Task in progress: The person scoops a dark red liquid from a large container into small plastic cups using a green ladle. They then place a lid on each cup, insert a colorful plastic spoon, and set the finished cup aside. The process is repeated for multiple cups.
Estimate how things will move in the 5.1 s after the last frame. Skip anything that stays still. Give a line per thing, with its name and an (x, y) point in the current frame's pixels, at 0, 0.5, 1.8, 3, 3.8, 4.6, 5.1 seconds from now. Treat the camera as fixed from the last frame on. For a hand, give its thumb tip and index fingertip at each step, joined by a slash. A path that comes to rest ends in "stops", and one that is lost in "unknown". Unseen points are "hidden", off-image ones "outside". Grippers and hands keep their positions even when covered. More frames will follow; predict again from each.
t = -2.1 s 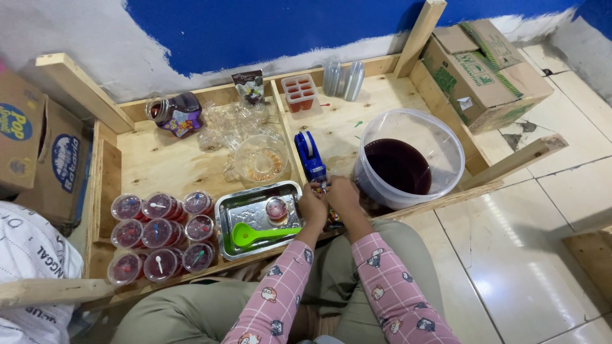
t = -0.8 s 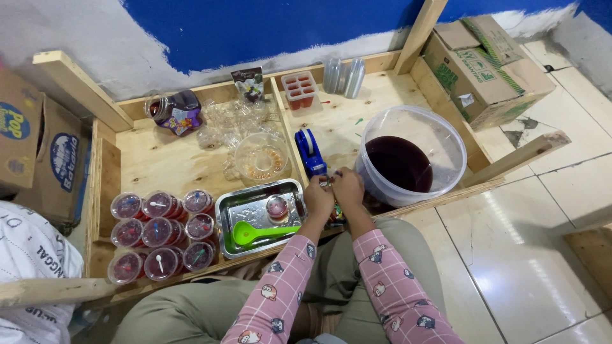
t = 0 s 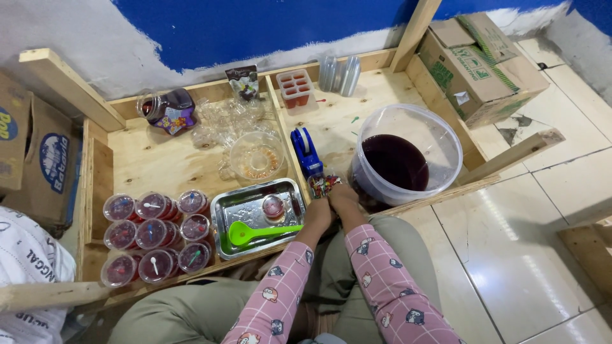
left hand: (329, 209)/(327, 211) (330, 211)/(329, 218) (322, 201)/(326, 198) (269, 214)/(273, 203) (284, 219)/(278, 203) (280, 215)/(277, 205) (282, 213)/(278, 204)
right hand: (338, 191)/(341, 189) (342, 196)/(341, 193) (330, 194)/(330, 193) (288, 198)/(285, 193) (285, 202)/(286, 200) (299, 189)/(297, 186) (331, 167)/(335, 171)

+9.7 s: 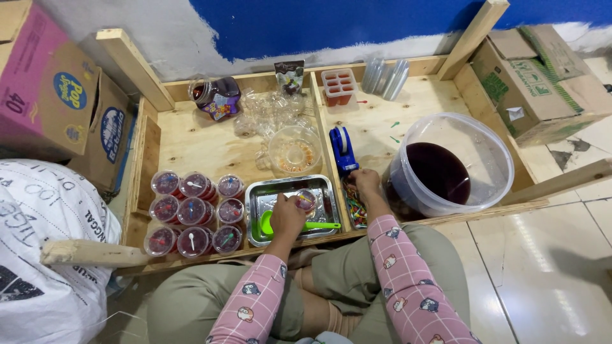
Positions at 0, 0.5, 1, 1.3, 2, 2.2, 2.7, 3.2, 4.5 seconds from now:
left hand: (298, 211)/(298, 203) (298, 210)/(298, 203) (298, 208)/(299, 201) (299, 209)/(298, 201) (300, 211)/(299, 203) (299, 210)/(299, 203) (303, 193)/(301, 194) (306, 196)/(305, 195) (305, 200)/(302, 206)
right hand: (350, 173)/(353, 172) (351, 173)/(352, 174) (351, 170)/(353, 170) (351, 170)/(353, 171) (350, 173)/(354, 173) (351, 173)/(355, 173) (312, 194)/(311, 190) (309, 196)/(309, 192) (310, 197)/(313, 195)

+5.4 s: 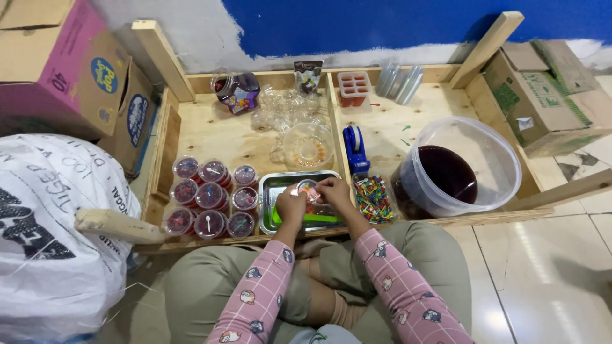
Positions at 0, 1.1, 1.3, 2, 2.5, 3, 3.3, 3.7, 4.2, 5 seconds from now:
lidded cup of red liquid: (309, 192) (253, 167) (250, 164) (247, 158) (247, 158) (241, 172) stops
tiny yellow plastic spoon: (308, 190) (250, 164) (247, 159) (245, 153) (247, 155) (242, 170) stops
small empty clear plastic cup: (278, 155) (278, 155) (278, 155) (278, 155) (278, 155) (278, 155) (278, 155) (281, 153) (275, 153) (298, 199)
left hand: (303, 193)/(299, 186) (259, 173)/(253, 169) (259, 173)/(252, 168) (257, 173)/(246, 170) (257, 177)/(244, 173) (285, 179)/(281, 175) (285, 163)/(278, 161) (280, 155)/(275, 159) (284, 162)/(290, 172) (283, 180)/(296, 179)
right hand: (316, 188)/(317, 185) (267, 166)/(270, 166) (265, 164)/(269, 163) (261, 160)/(266, 161) (262, 159)/(268, 161) (279, 158)/(283, 161) (294, 160)/(295, 160) (286, 161)/(293, 156) (284, 152)/(289, 153) (324, 202)/(319, 193)

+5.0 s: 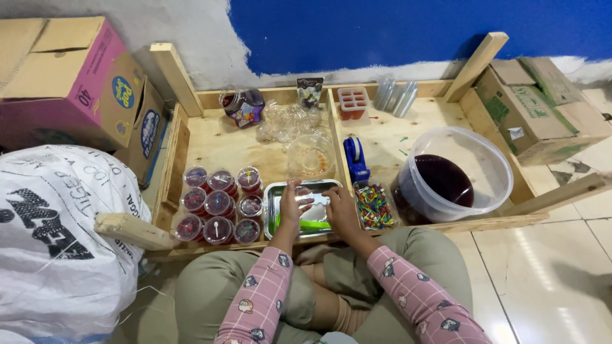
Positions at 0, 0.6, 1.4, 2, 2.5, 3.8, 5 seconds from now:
green plastic ladle: (308, 225) (308, 223) (346, 178) (464, 156) hidden hidden (448, 188)
left hand: (288, 183)/(300, 183) (287, 185)/(306, 187) (281, 183)/(300, 184) (290, 181)/(312, 182) stops
right hand: (327, 203)/(322, 195) (321, 221)/(324, 221) (380, 168)/(375, 171) (484, 147)/(487, 150) (430, 189)/(434, 182) (431, 175)/(435, 178) (437, 171)/(448, 185)

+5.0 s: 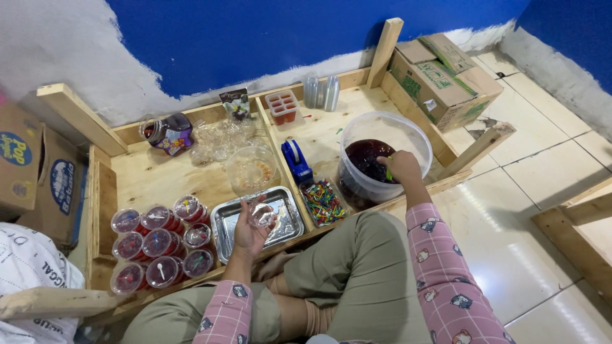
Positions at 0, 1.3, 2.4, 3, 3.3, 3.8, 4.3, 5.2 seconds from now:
green plastic ladle: (388, 173) (377, 169) (375, 165) (380, 169) (382, 171) (390, 158) (396, 146) (296, 179)
right hand: (376, 159)/(389, 169) (382, 151)/(385, 162) (397, 142)/(393, 149) (381, 164)/(385, 165) (392, 147)/(389, 159) (420, 133)/(410, 147) (447, 126)/(430, 136) (344, 145)/(330, 163)

